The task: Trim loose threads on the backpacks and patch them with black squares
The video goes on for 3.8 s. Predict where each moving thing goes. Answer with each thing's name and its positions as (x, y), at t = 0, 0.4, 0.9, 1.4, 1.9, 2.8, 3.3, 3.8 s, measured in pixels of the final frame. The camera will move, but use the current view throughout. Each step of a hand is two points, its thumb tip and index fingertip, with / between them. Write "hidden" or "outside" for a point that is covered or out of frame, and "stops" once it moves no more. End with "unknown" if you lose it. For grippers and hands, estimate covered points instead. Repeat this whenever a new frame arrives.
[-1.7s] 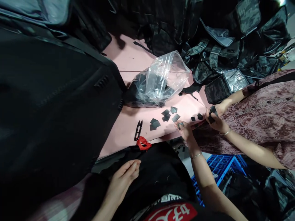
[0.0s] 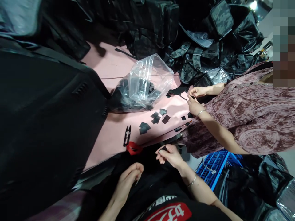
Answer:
small black fabric square: (163, 150) (167, 146) (170, 149) (166, 153) (165, 155) (169, 137) (165, 137) hidden
left hand: (141, 172)/(142, 173) (140, 180)/(143, 178) (159, 156)/(159, 158) (164, 157)/(164, 153) (163, 158)/(164, 155) (169, 140)/(169, 139) (164, 140)/(162, 140) (71, 136)/(79, 135)
right hand: (160, 152)/(157, 153) (164, 145)/(164, 152) (172, 151)/(165, 148) (164, 161)/(164, 148) (161, 163)/(160, 155) (168, 142)/(168, 135) (162, 143)/(164, 130) (164, 152)/(162, 144)

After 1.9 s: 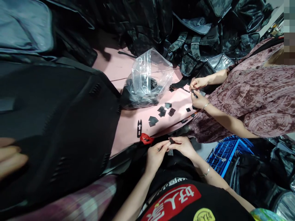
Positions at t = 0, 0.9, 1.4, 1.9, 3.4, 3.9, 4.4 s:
small black fabric square: (171, 141) (173, 125) (169, 125) hidden outside (113, 128) (164, 115)
left hand: (170, 144)/(170, 141) (173, 128)/(173, 127) (168, 128)/(167, 128) (91, 125)/(97, 125) outside unknown
right hand: (168, 148)/(167, 142) (173, 129)/(172, 124) (167, 130)/(168, 119) (170, 139)/(168, 133) (179, 146)/(176, 145) (179, 145)/(175, 144) (178, 120)/(171, 120)

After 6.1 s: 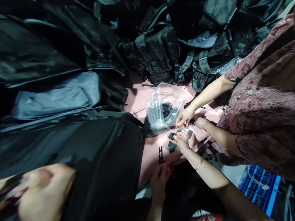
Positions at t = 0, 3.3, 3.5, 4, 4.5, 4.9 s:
stack of black fabric squares: hidden (170, 123) (174, 144) (187, 172) (190, 175) (194, 175)
right hand: (174, 135)/(175, 134) (169, 123)/(168, 121) (173, 146)/(171, 141) (183, 174)/(182, 174) (184, 179)/(187, 177) (190, 176)/(190, 175)

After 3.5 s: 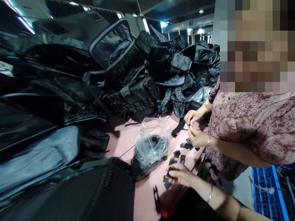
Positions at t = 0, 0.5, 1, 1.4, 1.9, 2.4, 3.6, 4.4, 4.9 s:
stack of black fabric squares: (171, 173) (190, 199) (193, 200) (197, 198) (200, 202) (198, 195) (199, 203) (199, 197) (197, 203)
right hand: (170, 174)/(168, 171) (186, 202)/(185, 204) (188, 208)/(192, 206) (193, 200)/(194, 201) (197, 192)/(195, 201) (195, 200)/(195, 201) (193, 214)/(200, 209) (193, 203)/(196, 204) (188, 213)/(194, 212)

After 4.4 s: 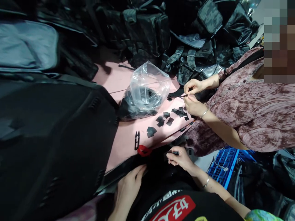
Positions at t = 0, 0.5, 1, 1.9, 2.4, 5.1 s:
stack of black fabric squares: (174, 153) (170, 156) (167, 157) (169, 160) (168, 157) (174, 149)
left hand: (143, 170)/(145, 164) (150, 170)/(150, 170) unknown
right hand: (167, 155)/(169, 157) (161, 159)/(165, 161) (161, 160)/(160, 161) (160, 164)/(162, 162) (159, 159)/(162, 159) (166, 152)/(167, 152)

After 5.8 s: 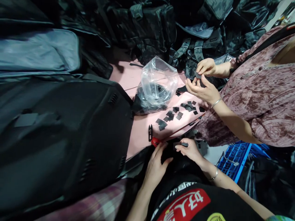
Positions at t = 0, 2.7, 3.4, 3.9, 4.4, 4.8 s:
stack of black fabric squares: (183, 144) hidden (179, 153) (179, 152) (178, 149) (179, 158)
left hand: (169, 155)/(168, 150) (164, 155)/(166, 154) (162, 154)/(162, 155) (164, 162)/(160, 153) (161, 162)/(162, 161) (169, 154)/(169, 153)

